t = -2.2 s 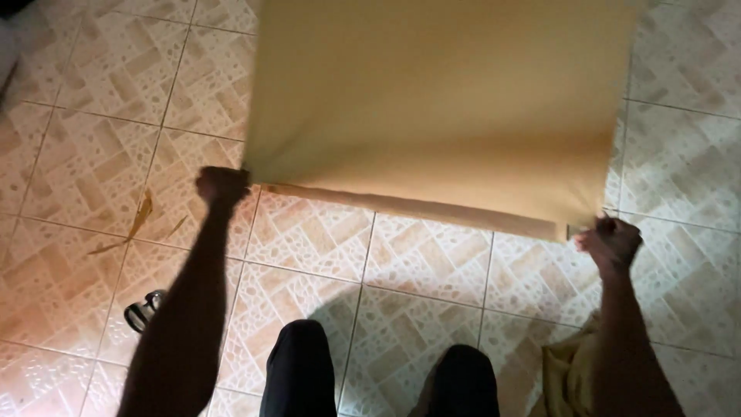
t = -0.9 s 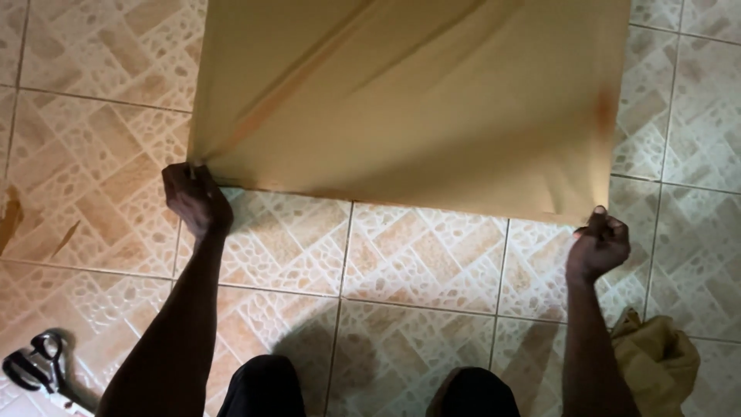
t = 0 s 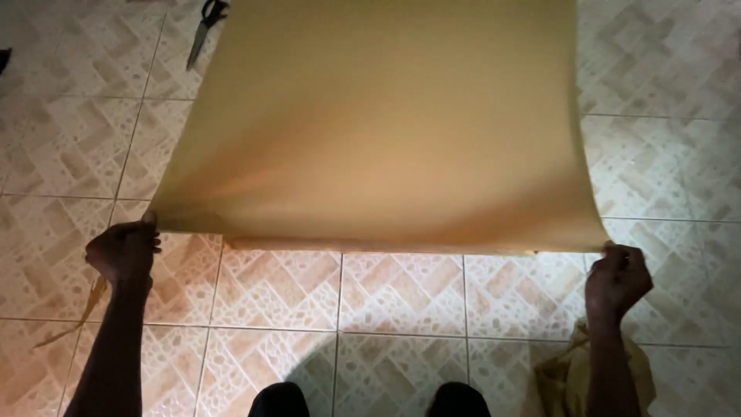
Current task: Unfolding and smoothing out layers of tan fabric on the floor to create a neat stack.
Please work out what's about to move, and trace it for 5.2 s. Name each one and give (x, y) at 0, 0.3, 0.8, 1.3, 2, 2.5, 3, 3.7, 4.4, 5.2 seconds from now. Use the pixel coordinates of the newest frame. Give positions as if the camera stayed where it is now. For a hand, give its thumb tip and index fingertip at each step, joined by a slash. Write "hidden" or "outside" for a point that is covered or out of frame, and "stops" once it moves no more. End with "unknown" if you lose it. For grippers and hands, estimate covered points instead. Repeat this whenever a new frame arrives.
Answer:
tan fabric sheet: (388, 116) (384, 117) (380, 128) (375, 136) (373, 157) (376, 161) (379, 166) (376, 167) stops
left hand: (147, 215)/(148, 230) (172, 232)/(173, 247) (220, 219)/(217, 231) (218, 206)/(215, 218) (218, 210)/(217, 219) (217, 205)/(218, 211) (215, 207)/(217, 213) (224, 202)/(217, 216) (224, 203)/(219, 217) (216, 205)/(216, 218)
right hand: (615, 255)/(606, 250) (601, 265)/(593, 266) (548, 235)/(545, 237) (541, 228)/(538, 236) (537, 225)/(538, 231) (539, 230)/(541, 234) (543, 232)/(541, 238) (538, 224)/(542, 231) (538, 221)/(539, 224) (534, 217)/(536, 222)

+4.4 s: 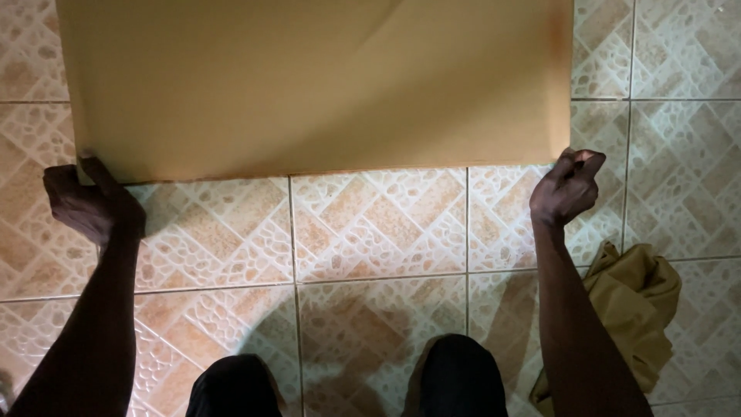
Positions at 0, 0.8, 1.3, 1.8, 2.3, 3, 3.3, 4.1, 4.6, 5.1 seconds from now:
tan fabric sheet: (322, 81) (321, 77) (329, 39) (345, 6) outside outside outside outside outside outside
left hand: (83, 153)/(84, 177) (69, 160)/(78, 180) (307, 193)/(292, 156) (323, 189)/(308, 154) (321, 196)/(307, 162) (320, 196)/(306, 162) (320, 196)/(306, 164) (318, 195)/(300, 160) stops
right hand: (575, 155)/(576, 159) (571, 149)/(573, 158) (562, 166)/(569, 174) (425, 165)/(448, 137) (425, 176)/(438, 150) (422, 179)/(436, 154) (422, 180)/(435, 154) (422, 177)/(438, 149) stops

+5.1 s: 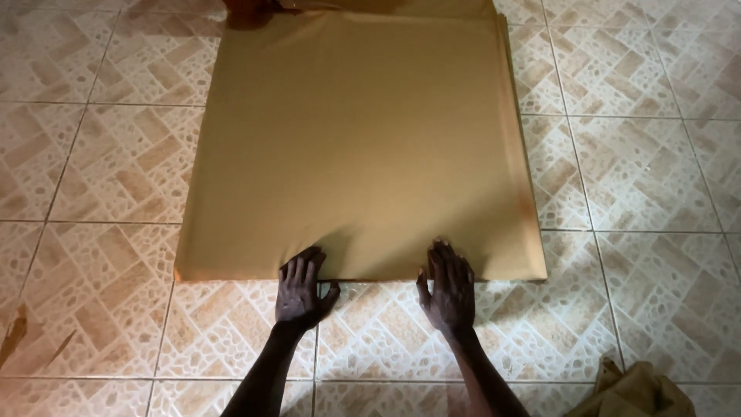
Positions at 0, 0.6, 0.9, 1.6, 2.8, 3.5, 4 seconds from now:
tan fabric sheet: (362, 133) (366, 174) (360, 179) (355, 188) (359, 173) (359, 166) (358, 161)
left hand: (337, 285)/(327, 255) (219, 266)/(190, 262) (221, 265)/(180, 267) (357, 306)/(340, 270) stops
right hand: (419, 269)/(428, 249) (416, 268)/(425, 250) (416, 270)/(424, 251) (421, 278)/(429, 258) (390, 296)/(400, 267) stops

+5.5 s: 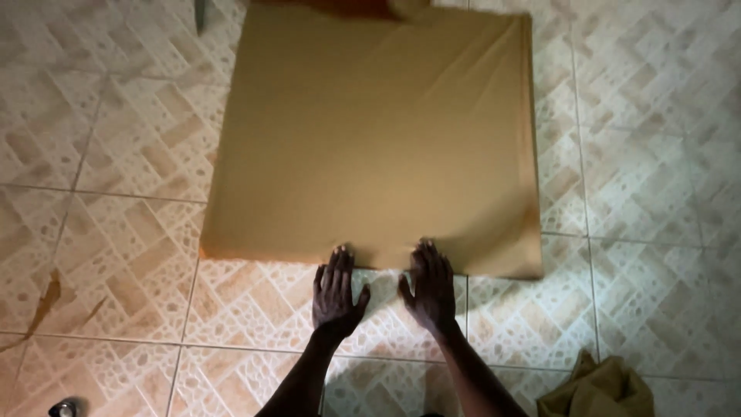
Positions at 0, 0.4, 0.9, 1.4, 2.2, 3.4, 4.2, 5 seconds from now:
tan fabric sheet: (376, 133) (515, 326) stops
long tan fabric sheet: hidden outside outside outside (352, 91) (405, 29) outside (429, 115)
left hand: (369, 285)/(352, 253) (305, 182)/(272, 161) outside (266, 53)/(244, 59) (354, 233)/(360, 234) (386, 247)/(363, 227) (368, 223)/(340, 217) (370, 319)/(352, 312)
right hand: (401, 274)/(413, 250) (394, 276)/(405, 252) (350, 246)/(356, 230) (307, 58)/(315, 52) (412, 263)/(410, 236) (372, 295)/(399, 255) (506, 264)/(517, 269) (593, 311)/(619, 306)

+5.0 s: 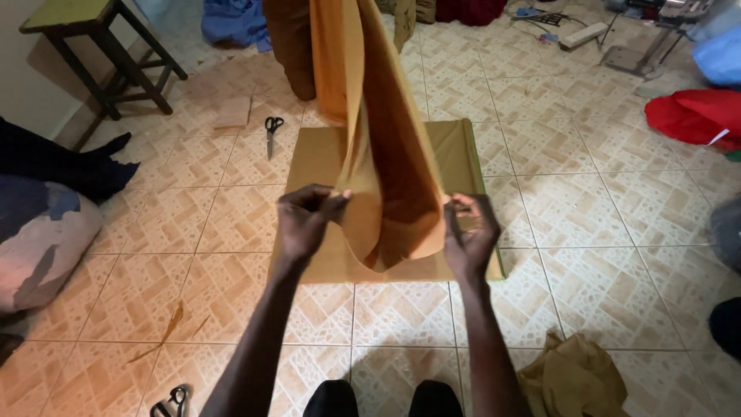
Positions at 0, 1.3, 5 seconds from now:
long tan fabric sheet: (382, 145) (375, 105) (227, 112)
left hand: (348, 197)/(342, 196) (359, 204)/(355, 203) unknown
right hand: (445, 199)/(451, 192) (364, 222)/(360, 220) (350, 309)/(344, 313)

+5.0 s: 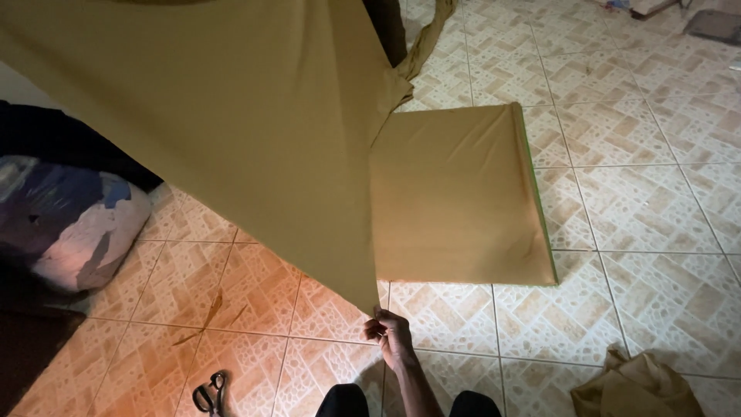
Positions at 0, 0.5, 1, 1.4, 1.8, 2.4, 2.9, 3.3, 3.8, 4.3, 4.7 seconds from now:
long tan fabric sheet: (255, 110) (249, 111) (277, 142) (380, 158) (399, 178) (400, 196) (400, 194) (407, 196) (403, 195) stops
right hand: (379, 312)/(372, 316) (394, 286)/(392, 290) (484, 262)/(479, 271) (550, 239)/(547, 250) (550, 244)/(548, 251) (570, 241)/(566, 247) (555, 223)/(552, 240) (562, 230)/(561, 243) (557, 234)/(556, 241) (560, 231)/(556, 238) (556, 229)/(555, 234)

